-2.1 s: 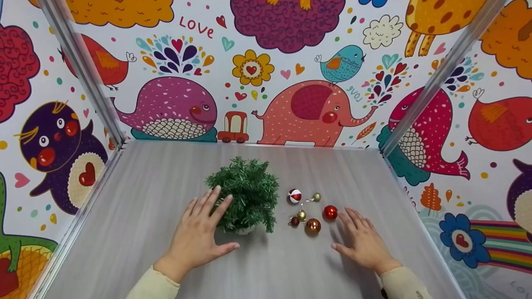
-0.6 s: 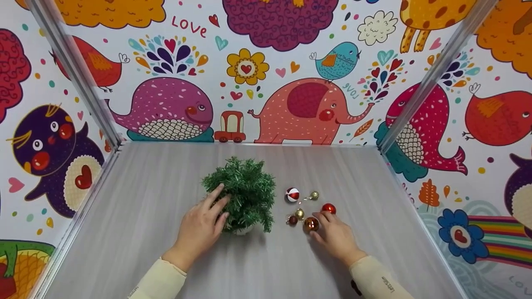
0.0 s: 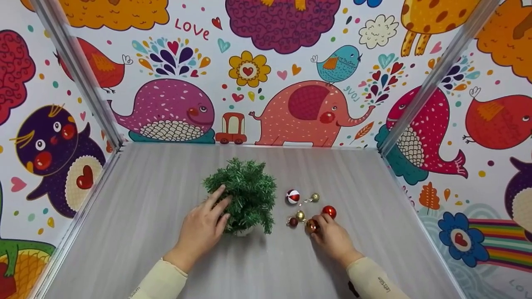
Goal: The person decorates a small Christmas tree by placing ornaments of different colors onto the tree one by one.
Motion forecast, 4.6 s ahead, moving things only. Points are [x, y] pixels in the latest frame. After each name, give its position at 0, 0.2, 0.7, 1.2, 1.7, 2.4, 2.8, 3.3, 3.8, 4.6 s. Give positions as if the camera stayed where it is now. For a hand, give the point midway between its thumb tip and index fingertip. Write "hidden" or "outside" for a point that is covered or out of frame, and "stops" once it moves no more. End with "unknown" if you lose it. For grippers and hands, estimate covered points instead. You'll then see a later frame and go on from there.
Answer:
shiny bronze ball ornament: [312, 226] [312, 226] [315, 227] [319, 222] [311, 221] [287, 223] [280, 224] [274, 226] [267, 230] [266, 239]
left hand: [231, 209] [231, 210] [230, 210] [231, 210] [230, 209] [231, 208] [231, 208] [238, 212] [255, 229] [249, 228]
right hand: [312, 230] [313, 231] [316, 232] [319, 227] [310, 227] [288, 228] [281, 230] [276, 232] [269, 235] [268, 241]

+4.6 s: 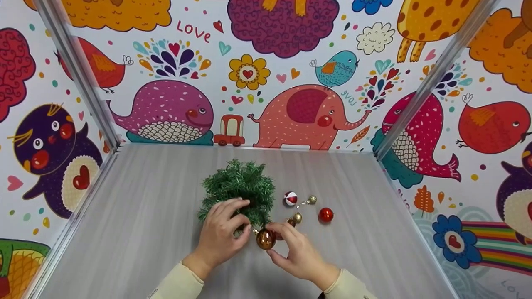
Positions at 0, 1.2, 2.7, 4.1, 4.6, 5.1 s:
shiny bronze ball ornament: [265, 239] [276, 245] [268, 236] [262, 242] stops
left hand: [249, 228] [253, 232] [249, 221] [244, 230] [245, 217] [242, 211]
right hand: [268, 242] [259, 236] [259, 222] [257, 231] [261, 229] [281, 233]

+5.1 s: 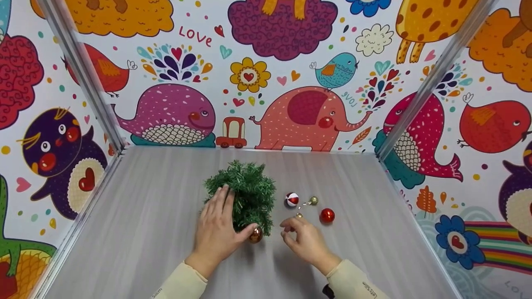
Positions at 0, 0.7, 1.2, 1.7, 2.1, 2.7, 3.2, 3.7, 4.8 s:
left hand: [243, 211] [244, 209] [245, 208] [244, 208] [241, 209] [239, 215] [236, 215] [233, 215] [226, 215]
right hand: [282, 234] [302, 230] [291, 229] stops

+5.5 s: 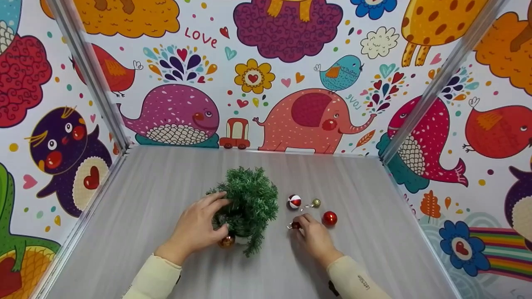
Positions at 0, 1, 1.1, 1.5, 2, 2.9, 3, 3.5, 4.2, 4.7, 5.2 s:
small dark red ball ornament: [296, 225] [285, 226] [284, 226] [280, 228] [274, 229] [271, 231] [271, 231] [269, 239] [259, 243] [260, 247] [262, 239]
left hand: [228, 216] [229, 217] [229, 217] [232, 216] [236, 218] [257, 236] [256, 235] [256, 234] [258, 233] [260, 236] [255, 231]
right hand: [294, 230] [284, 232] [283, 232] [279, 234] [273, 235] [271, 236] [271, 237] [269, 242] [265, 242] [263, 242] [266, 235]

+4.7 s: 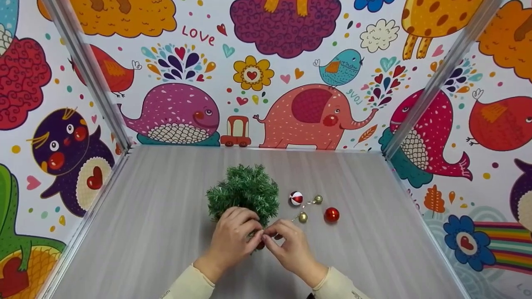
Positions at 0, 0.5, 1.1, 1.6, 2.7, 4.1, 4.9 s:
small dark red ball ornament: [260, 244] [262, 236] stops
left hand: [260, 233] [255, 228] [254, 225] [254, 229] [253, 227] [255, 230] [254, 219]
right hand: [263, 239] [267, 232] [269, 228] [266, 234] [267, 232] [266, 235] [277, 234]

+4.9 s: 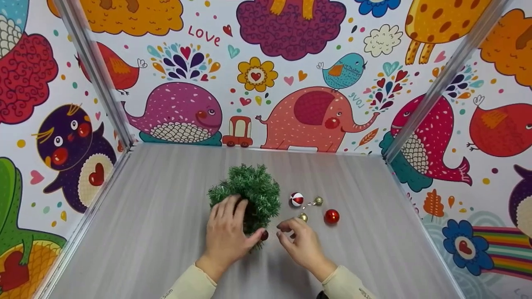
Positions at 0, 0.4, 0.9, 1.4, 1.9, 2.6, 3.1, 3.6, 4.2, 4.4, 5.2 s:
left hand: [255, 218] [251, 215] [251, 214] [251, 214] [252, 214] [251, 214] [251, 214] [249, 216] [247, 217] [247, 217] [242, 219]
right hand: [278, 234] [286, 240] [290, 241] [304, 235] [323, 228] [329, 217] stops

